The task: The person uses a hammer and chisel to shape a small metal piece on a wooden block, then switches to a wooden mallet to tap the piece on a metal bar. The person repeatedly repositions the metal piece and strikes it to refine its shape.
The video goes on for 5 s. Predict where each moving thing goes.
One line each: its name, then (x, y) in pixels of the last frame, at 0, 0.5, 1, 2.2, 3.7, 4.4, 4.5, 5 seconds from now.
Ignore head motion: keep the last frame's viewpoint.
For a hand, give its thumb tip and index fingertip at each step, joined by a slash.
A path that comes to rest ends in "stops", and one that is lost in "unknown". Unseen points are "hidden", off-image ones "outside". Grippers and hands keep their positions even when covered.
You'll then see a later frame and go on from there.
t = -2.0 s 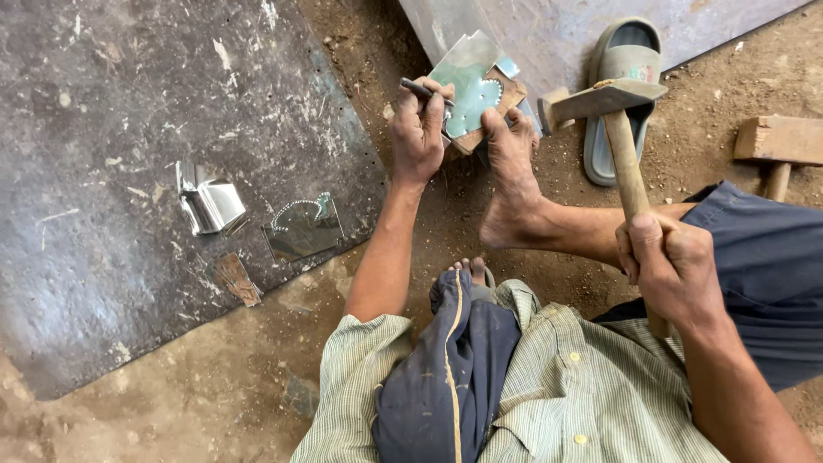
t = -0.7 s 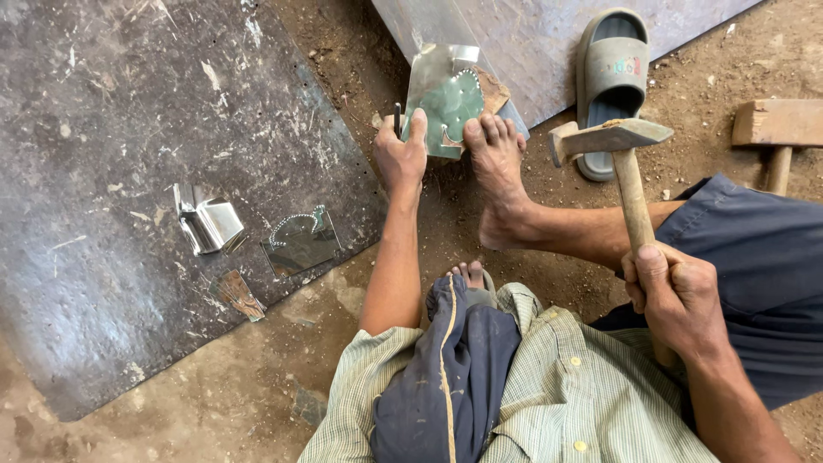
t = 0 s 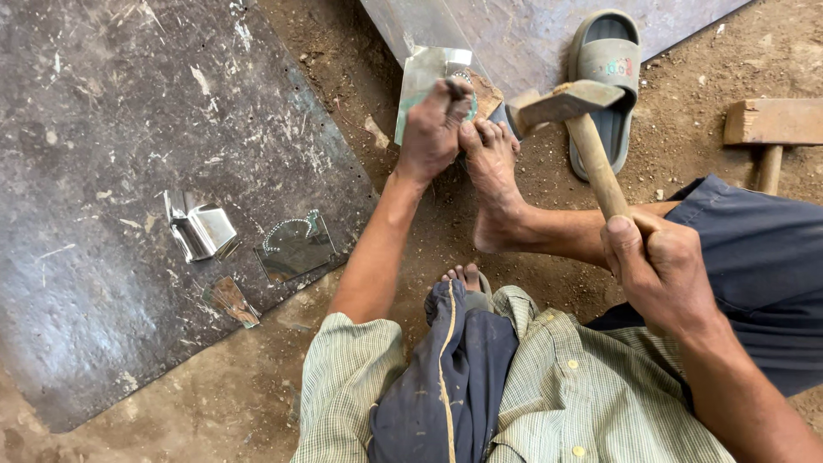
steel hammer with wooden handle: (601, 174) (588, 115) (604, 78) (549, 80) (605, 138) (684, 232) (664, 232) (648, 222)
thin dark chisel: (457, 90) (466, 93) (467, 92) (466, 84) (375, 68) (398, 79) (403, 77) (415, 57)
shiny perforated sheet metal piece: (428, 80) (428, 80) (428, 80) (428, 80) (428, 80) (442, 90) (444, 92) (450, 80)
left hand: (461, 95)/(462, 87) (468, 104)/(471, 90) (464, 102)/(474, 86) (470, 86)/(471, 77) (404, 68)/(410, 71) (412, 81)/(404, 98) (417, 79)/(410, 94) (427, 66)/(419, 76)
right hand: (614, 219)/(614, 256) (611, 182)/(642, 226) (626, 166)/(659, 218) (580, 137)/(606, 173) (626, 182)/(626, 229) (693, 286)/(669, 316) (677, 279)/(655, 308) (663, 275)/(646, 305)

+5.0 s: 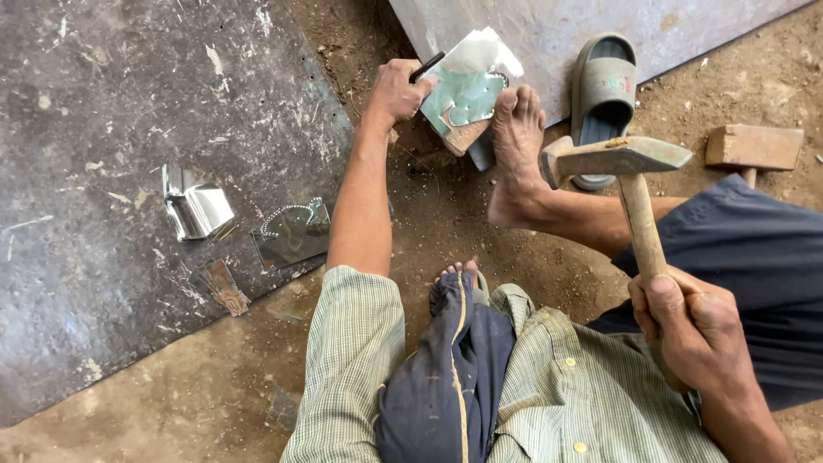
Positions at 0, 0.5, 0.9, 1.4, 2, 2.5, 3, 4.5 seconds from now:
steel hammer with wooden handle: (642, 225) (626, 222) (615, 209) (595, 197) (579, 135) (579, 92) (593, 97) (556, 127)
thin dark chisel: (426, 67) (387, 45) (426, 104) (459, 109) (472, 115) (461, 101) (461, 106) (466, 119)
left hand: (436, 75)/(427, 85) (396, 65)/(400, 70) (440, 114)/(443, 109) (466, 115)/(466, 103) (483, 127)/(475, 107) (480, 124)/(471, 100) (477, 121)/(469, 107) (462, 126)/(465, 101)
right hand: (655, 273)/(637, 303) (638, 266)/(623, 294) (629, 253)/(618, 286) (611, 240)/(611, 268) (604, 194)/(619, 234) (615, 166)/(648, 214) (610, 160)/(642, 206) (586, 177)/(604, 197)

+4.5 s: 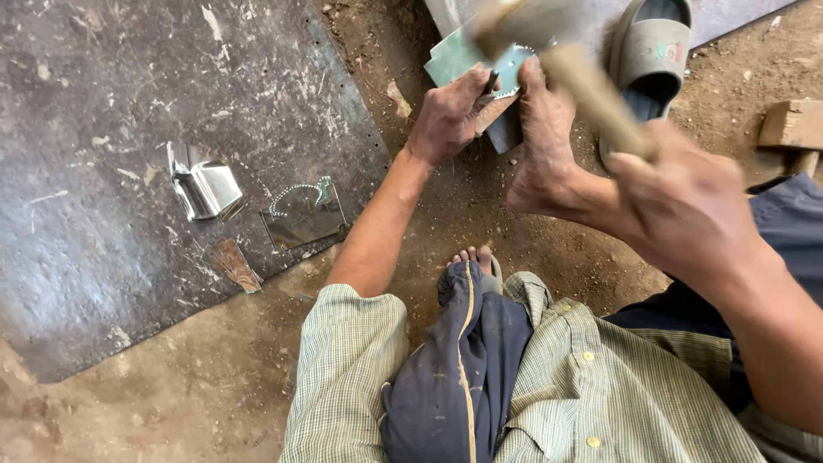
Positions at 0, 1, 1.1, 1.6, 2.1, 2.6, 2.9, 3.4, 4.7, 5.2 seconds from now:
steel hammer with wooden handle: (595, 100) (603, 71) (564, 85) (563, 73) (556, 76) (562, 61) (558, 48) (557, 76) (640, 104) (605, 109)
thin dark chisel: (490, 84) (481, 85) (474, 88) (468, 83) (463, 78) (463, 71) (391, 83) (409, 98) (440, 48) (478, 59)
shiny perforated sheet metal piece: (473, 57) (473, 57) (473, 57) (473, 57) (473, 57) (473, 57) (473, 57) (477, 59) (503, 36) (503, 36)
left hand: (485, 90)/(490, 62) (480, 90)/(481, 66) (477, 85)/(478, 64) (469, 84)/(470, 63) (469, 88)/(455, 60) (465, 82)/(457, 57) (408, 86)/(413, 86) (456, 99)/(429, 111) (460, 55)/(462, 48) (473, 71)/(484, 51)
right hand: (626, 162)/(645, 184) (620, 142)/(640, 173) (603, 151)/(630, 179) (595, 138)/(629, 168) (596, 145)/(630, 164) (590, 122)/(620, 161) (540, 98)/(544, 112) (548, 127)/(556, 142) (615, 168)/(630, 188) (612, 165)/(623, 180)

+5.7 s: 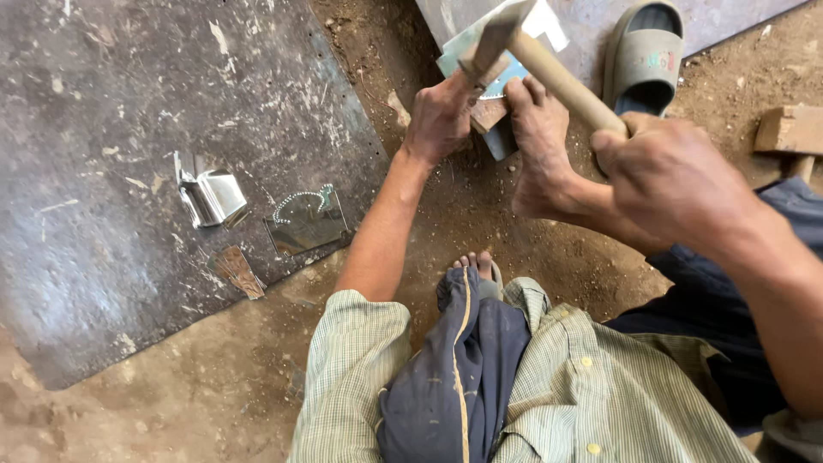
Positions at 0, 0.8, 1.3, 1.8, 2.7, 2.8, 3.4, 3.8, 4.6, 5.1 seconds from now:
steel hammer with wooden handle: (559, 80) (663, 51) (673, 42) (648, 36) hidden hidden hidden outside (556, 178) (556, 178)
thin dark chisel: (475, 85) (470, 66) (470, 63) (469, 56) (421, 50) (420, 41) (387, 55) (388, 66) (353, 201) (333, 248)
shiny perforated sheet metal piece: (499, 49) (499, 49) (499, 49) (499, 49) (498, 33) (496, 29) (457, 26) (456, 21) (381, 146) (353, 195)
small wooden block: (489, 112) (489, 112) (489, 112) (489, 112) (489, 112) (489, 112) (489, 112) (489, 112) (466, 94) (503, 228)
left hand: (469, 79)/(481, 61) (470, 73)/(476, 61) (472, 71)/(477, 65) (474, 66)/(474, 55) (441, 48)/(439, 58) (449, 42)/(446, 51) (415, 47)/(415, 58) (416, 48)/(412, 62) (366, 192)/(378, 199) (342, 240)/(353, 247)
right hand: (606, 138)/(640, 171) (643, 125)/(674, 173) (643, 117)/(676, 175) (657, 119)/(680, 174) (487, 136)/(514, 80) (496, 152)/(524, 74) (552, 144)/(599, 94) (710, 168)/(740, 159) (521, 106)/(517, 115) (523, 257)/(547, 236)

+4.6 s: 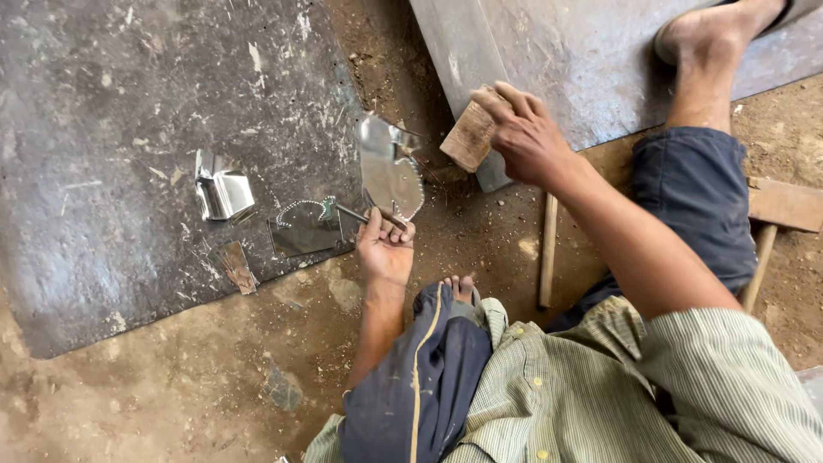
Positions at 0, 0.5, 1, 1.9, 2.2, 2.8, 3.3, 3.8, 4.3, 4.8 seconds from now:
steel hammer with wooden handle: (549, 238) (549, 238) (549, 238) (549, 238) (549, 238) (549, 238) (561, 219) (528, 149) (519, 132) (535, 142)
thin dark chisel: (358, 216) (332, 257) (397, 214) (385, 267) (363, 293) stops
shiny perforated sheet metal piece: (390, 170) (358, 211) (470, 192) (491, 246) (454, 210) (471, 146) stops
small wooden block: (473, 134) (495, 261) (744, 230) hidden hidden (714, 289) stops
left hand: (371, 210)/(381, 217) (342, 251)/(351, 259) (420, 214)/(423, 224) (387, 272)/(382, 263) (445, 227)/(445, 216) (459, 154)/(455, 145) (463, 150)/(457, 139) stops
right hand: (521, 150)/(518, 158) (509, 289)/(534, 271) (745, 224)/(747, 203) (524, 243)/(519, 245) (487, 225)/(481, 224) (557, 239)/(569, 238) (560, 230)/(562, 244) (555, 190)/(560, 214) (540, 175)/(554, 203) (557, 179)/(568, 209)

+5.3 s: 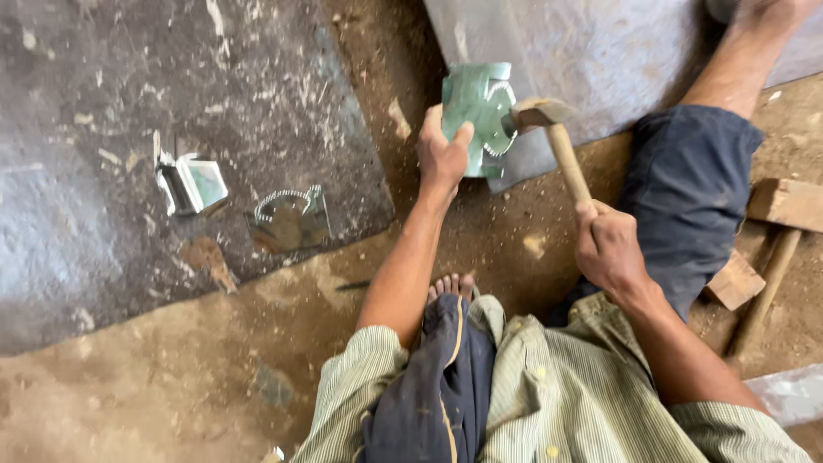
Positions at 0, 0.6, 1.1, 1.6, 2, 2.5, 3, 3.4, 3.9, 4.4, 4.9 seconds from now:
steel hammer with wooden handle: (570, 167) (538, 193) (529, 189) (599, 155) (591, 162) (571, 158) stops
thin dark chisel: (354, 286) (354, 286) (354, 286) (354, 286) (354, 286) (375, 280) (378, 284) (387, 248) (390, 239) (393, 231) (397, 222)
shiny perforated sheet metal piece: (478, 120) (479, 119) (479, 120) (410, 125) (267, 145) stops
heavy steel rail bar: (476, 45) (476, 45) (476, 45) (476, 45) (476, 45) (508, 114) (493, 117) (483, 121) (478, 111) (500, 121) (447, 133)
left hand: (467, 127)/(458, 106) (467, 128)/(456, 109) (467, 128)/(458, 111) (412, 136)/(400, 132) (278, 153)/(267, 158) (387, 284)/(376, 271) (384, 289)/(377, 281) (395, 246)/(395, 247) (480, 178)/(470, 195) (499, 184)/(491, 199) (416, 209)/(406, 216)
right hand: (580, 200)/(583, 223) (556, 223)/(572, 250) (550, 224)/(570, 252) (596, 182)/(587, 210) (571, 190)/(578, 192) (514, 162)/(542, 151) (496, 170)/(534, 167) (485, 176)/(518, 179) (497, 181)/(512, 195) (512, 187)/(536, 186) (444, 195)/(464, 209)

